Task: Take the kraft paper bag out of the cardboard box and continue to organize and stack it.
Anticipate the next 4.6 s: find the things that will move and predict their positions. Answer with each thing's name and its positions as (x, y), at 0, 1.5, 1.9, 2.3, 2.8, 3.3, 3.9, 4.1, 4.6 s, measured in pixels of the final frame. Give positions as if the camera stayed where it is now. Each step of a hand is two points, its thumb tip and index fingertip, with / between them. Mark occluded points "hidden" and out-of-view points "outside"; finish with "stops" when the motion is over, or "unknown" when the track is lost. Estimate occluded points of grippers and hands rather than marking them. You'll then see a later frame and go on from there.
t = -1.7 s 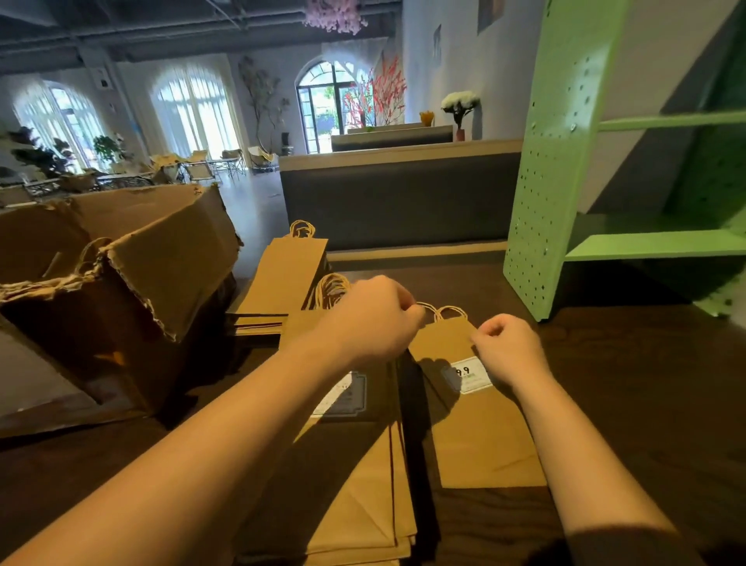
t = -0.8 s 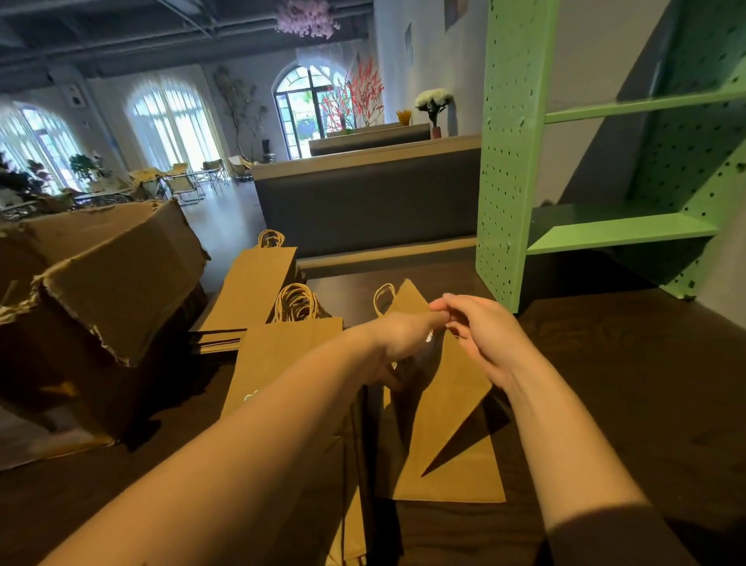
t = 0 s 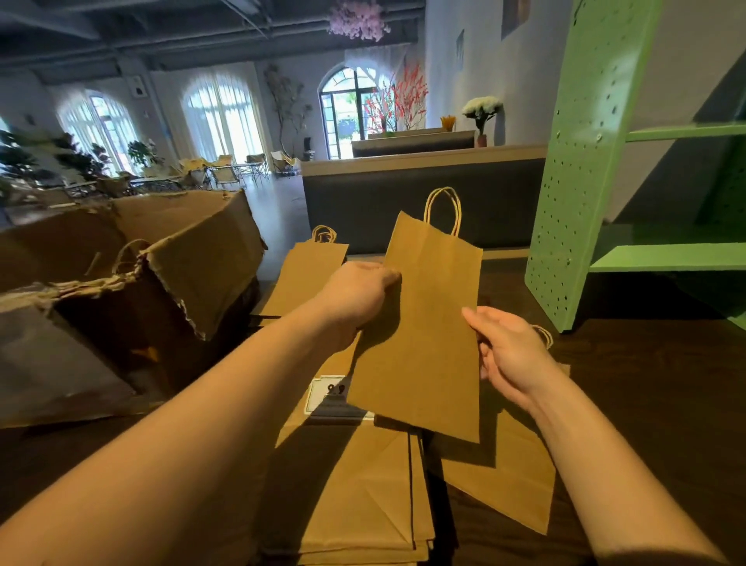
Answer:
stack of kraft paper bags: (350, 461) (356, 429) (384, 383) (401, 331) (398, 314) (384, 329) (388, 330) (392, 328) (393, 316)
left hand: (396, 272)/(402, 289) (312, 406)/(331, 389) (349, 364)/(357, 349) unknown
right hand: (463, 310)/(444, 319) (390, 386)/(382, 375) (416, 349)/(406, 348) (425, 308)/(418, 309) (412, 289)/(412, 296) (419, 276)/(417, 292) (401, 269)/(394, 284) (402, 266)/(400, 282) (410, 260)/(401, 274)

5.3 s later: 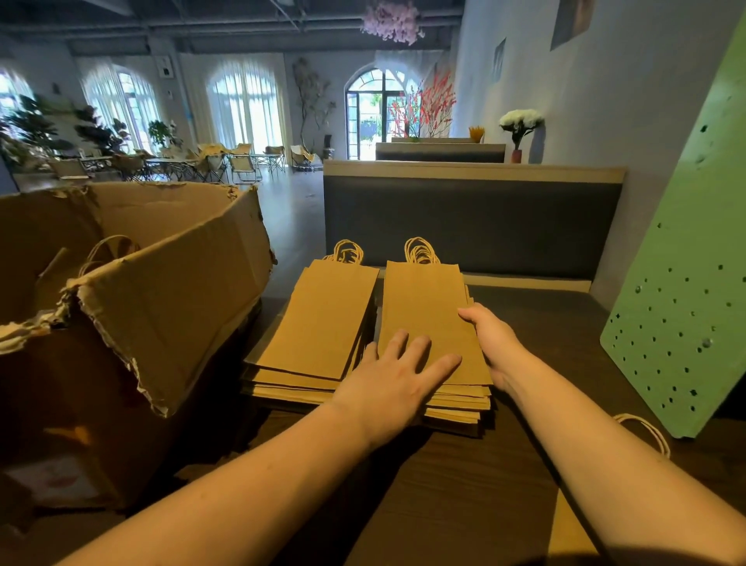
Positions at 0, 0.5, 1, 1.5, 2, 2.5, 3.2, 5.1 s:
kraft paper bag with label: (574, 531) (574, 531) (574, 531) (566, 539) outside (430, 537) outside hidden
left hand: (421, 404)/(458, 347) (413, 392)/(448, 336) (482, 459)/(492, 376) outside outside outside outside/(347, 549) unknown
right hand: (461, 309)/(457, 308) (455, 300)/(451, 301) (516, 348)/(509, 342) outside/(711, 561) outside outside outside (121, 301)/(149, 287)

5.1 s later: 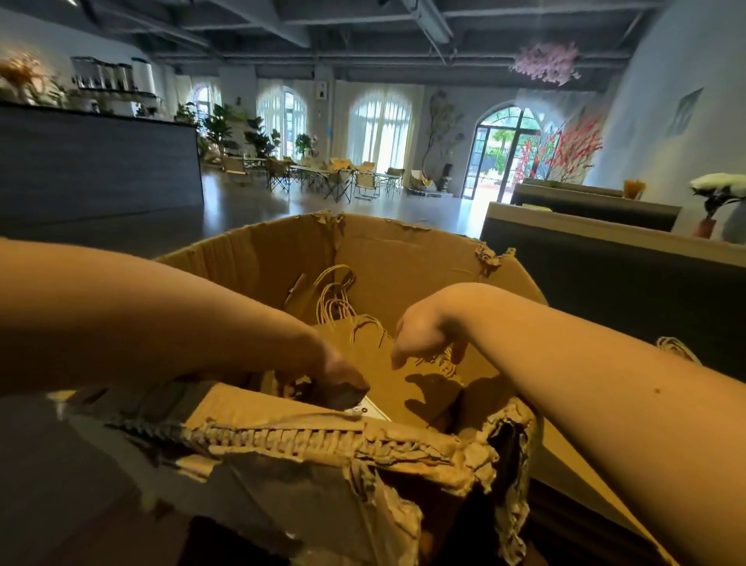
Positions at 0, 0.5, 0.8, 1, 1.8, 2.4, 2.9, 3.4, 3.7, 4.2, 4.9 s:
bundle of kraft paper bags: (379, 376) (375, 385) (380, 380) (384, 377) (382, 301) outside hidden hidden hidden hidden hidden

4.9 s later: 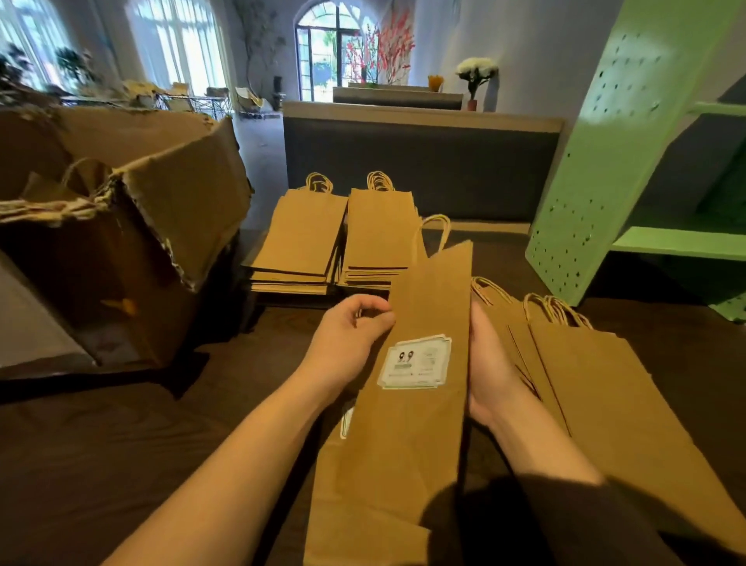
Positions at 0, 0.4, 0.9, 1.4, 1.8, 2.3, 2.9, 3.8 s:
kraft paper bag with label: (414, 379) (343, 387) (405, 467) (405, 469) (465, 492) stops
kraft paper bag with label: hidden hidden hidden hidden (642, 430) (598, 421) (563, 358) (399, 431)
left hand: (393, 313)/(392, 306) (378, 295)/(387, 296) (350, 321)/(350, 324) (350, 339)/(349, 332) (447, 396)/(455, 393) (531, 353)/(531, 348) (512, 299)/(518, 309) (354, 350)/(344, 377)
right hand: (457, 296)/(413, 308) (417, 323)/(427, 301) (422, 345)/(428, 302) (410, 361)/(414, 336) (501, 346)/(531, 323) (534, 371)/(591, 354) (568, 274)/(540, 300) (430, 371)/(444, 398)

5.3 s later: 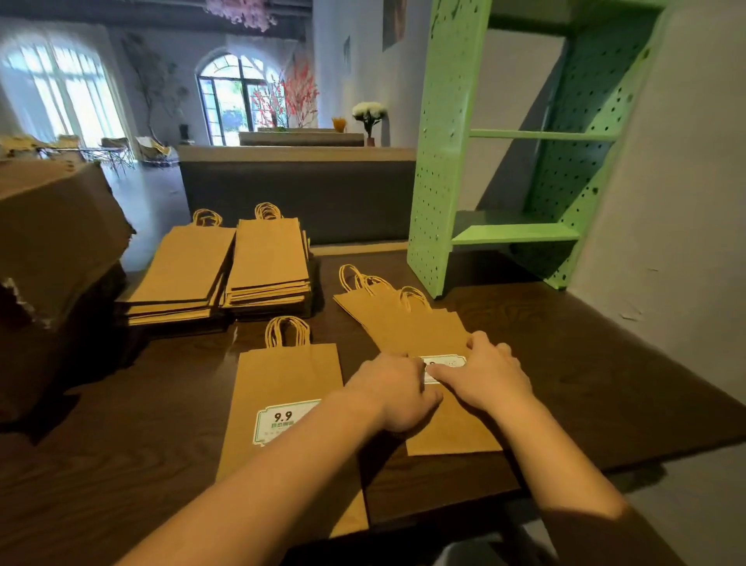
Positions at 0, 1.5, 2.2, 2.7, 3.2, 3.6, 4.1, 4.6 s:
kraft paper bag with label: (441, 376) (282, 425) (283, 426) (283, 426) (283, 426) (283, 426) hidden hidden
kraft paper bag with label: hidden (413, 359) (418, 368) (369, 312) (308, 355) (277, 390) (260, 418) (230, 417)
left hand: (441, 386)/(419, 381) (255, 341)/(258, 332) (287, 357)/(290, 360) (305, 362)/(310, 363) (271, 313)/(270, 289) (268, 334)/(263, 309) (262, 337)/(266, 325) (264, 345)/(263, 336)
right hand: (428, 364)/(472, 340) (324, 367)/(322, 315) (360, 356)/(409, 317) (379, 276)/(369, 278) (379, 323)/(331, 339) (335, 337)/(325, 321) (323, 372)/(321, 324) (358, 326)/(375, 317)

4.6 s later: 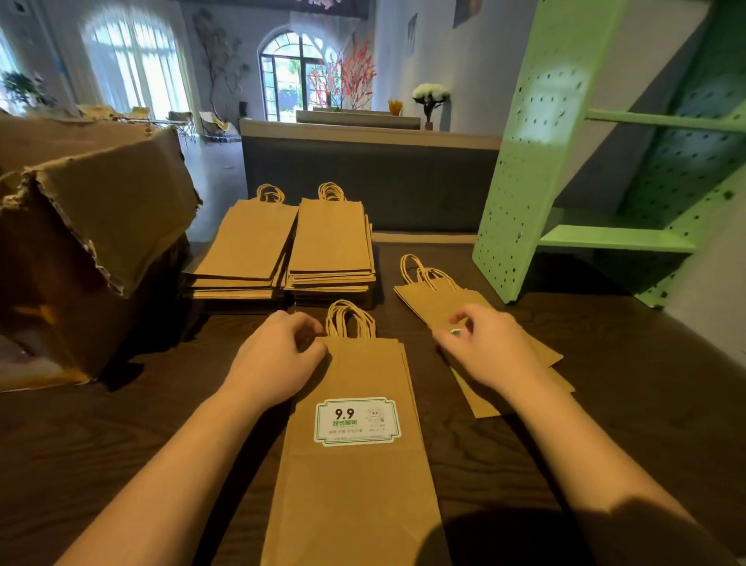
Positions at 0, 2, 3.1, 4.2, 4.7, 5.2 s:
kraft paper bag with label: (490, 348) (390, 361) (352, 443) (351, 434) stops
kraft paper bag with label: hidden hidden (480, 330) (467, 300) (439, 255) (371, 331)
left hand: (327, 336)/(326, 326) (315, 295)/(323, 294) (316, 335)/(322, 333) (344, 345)/(354, 340) (344, 337)/(351, 336) (311, 304)/(328, 303)
right hand: (430, 328)/(446, 319) (413, 289)/(381, 302) (383, 350)/(385, 333) (487, 305)/(489, 319) (489, 272)/(466, 286) (414, 327)/(397, 320)

